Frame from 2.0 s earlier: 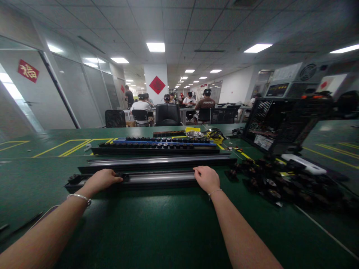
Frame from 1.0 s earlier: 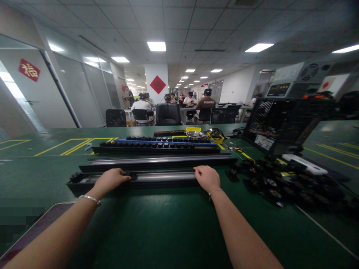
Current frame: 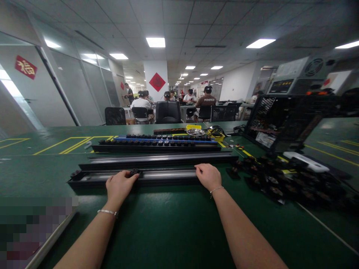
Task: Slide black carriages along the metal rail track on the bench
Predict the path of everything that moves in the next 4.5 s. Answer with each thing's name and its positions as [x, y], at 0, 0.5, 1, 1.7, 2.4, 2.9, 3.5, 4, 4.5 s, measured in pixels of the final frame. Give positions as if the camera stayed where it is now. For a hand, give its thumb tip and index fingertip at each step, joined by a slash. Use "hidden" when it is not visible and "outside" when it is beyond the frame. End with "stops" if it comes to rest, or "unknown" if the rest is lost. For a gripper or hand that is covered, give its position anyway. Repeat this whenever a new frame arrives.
small black carriage: [138, 174] [144, 173] [146, 173] [148, 173] [153, 173] [157, 173] [161, 172] stops
left hand: [138, 173]/[132, 175] [143, 174]/[138, 175] [145, 174]/[140, 174] [146, 175]/[143, 174] [151, 176]/[149, 175] [154, 179]/[152, 174] [158, 182]/[156, 173] [162, 183]/[161, 174] [162, 184]/[161, 174]

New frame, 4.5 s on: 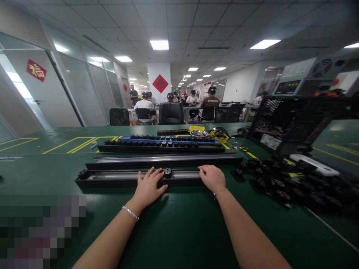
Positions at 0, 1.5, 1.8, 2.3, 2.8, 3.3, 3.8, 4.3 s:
small black carriage: [168, 173] [179, 173] [180, 173] [181, 173] [184, 173] [186, 173] [188, 173] [191, 173]
left hand: [166, 185]/[165, 174] [178, 191]/[176, 173] [179, 191]/[177, 173] [180, 191]/[178, 173] [183, 191]/[180, 172] [186, 192]/[182, 172] [188, 193]/[184, 172] [191, 193]/[187, 172]

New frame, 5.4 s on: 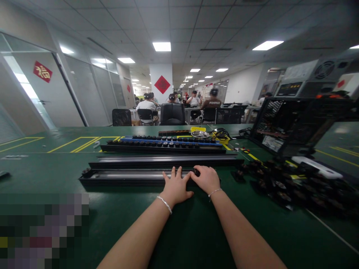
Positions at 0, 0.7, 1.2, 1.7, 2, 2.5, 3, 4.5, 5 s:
small black carriage: [197, 172] [200, 170] [202, 171] [204, 170] [206, 170] [212, 170] [220, 170] hidden hidden
right hand: [192, 172]/[194, 169] [196, 173]/[197, 168] [198, 172]/[200, 167] [200, 172]/[203, 166] [202, 173]/[205, 165] [208, 172]/[209, 164] [217, 173]/[217, 166] [216, 166]/[213, 166] [216, 169]/[211, 169]

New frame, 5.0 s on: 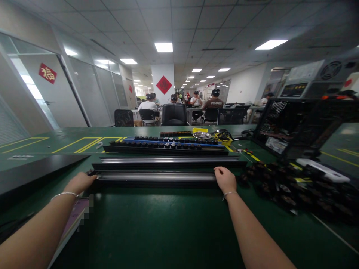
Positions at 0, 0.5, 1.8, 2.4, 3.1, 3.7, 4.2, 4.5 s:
small black carriage: [91, 173] [92, 173] [92, 173] [102, 173] [107, 173] [110, 174] [115, 173] [117, 173]
left hand: [97, 175]/[89, 181] [99, 175]/[90, 180] [100, 174]/[95, 177] [108, 174]/[102, 175] [111, 174]/[106, 176] [113, 174]/[107, 177] [118, 175]/[112, 177] [120, 175]/[113, 178]
right hand: [218, 171]/[213, 171] [217, 171]/[212, 172] [217, 170]/[213, 172] [218, 171]/[213, 172] [218, 171]/[214, 172] [206, 173]/[202, 172] stops

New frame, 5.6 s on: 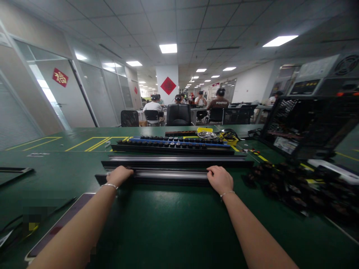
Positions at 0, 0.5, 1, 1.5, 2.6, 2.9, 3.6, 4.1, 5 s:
small black carriage: hidden [132, 170] [132, 170] [132, 170] [137, 171] [138, 170] [140, 170] [142, 170] [147, 170]

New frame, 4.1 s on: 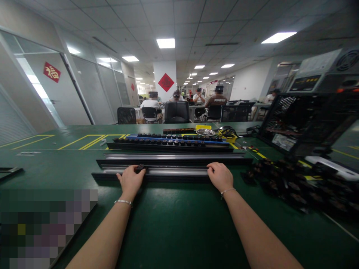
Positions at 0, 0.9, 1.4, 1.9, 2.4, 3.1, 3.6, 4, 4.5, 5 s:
small black carriage: [140, 169] [144, 169] [147, 169] [148, 169] [151, 168] [155, 169] [157, 169] [160, 168] [161, 169] [163, 169]
left hand: [143, 169]/[139, 168] [147, 169]/[143, 168] [149, 169]/[146, 169] [150, 170]/[147, 169] [151, 170]/[149, 169] [154, 172]/[153, 170] [156, 172]/[155, 170] [157, 172]/[157, 171] [160, 174]/[159, 171] [162, 175]/[161, 171]

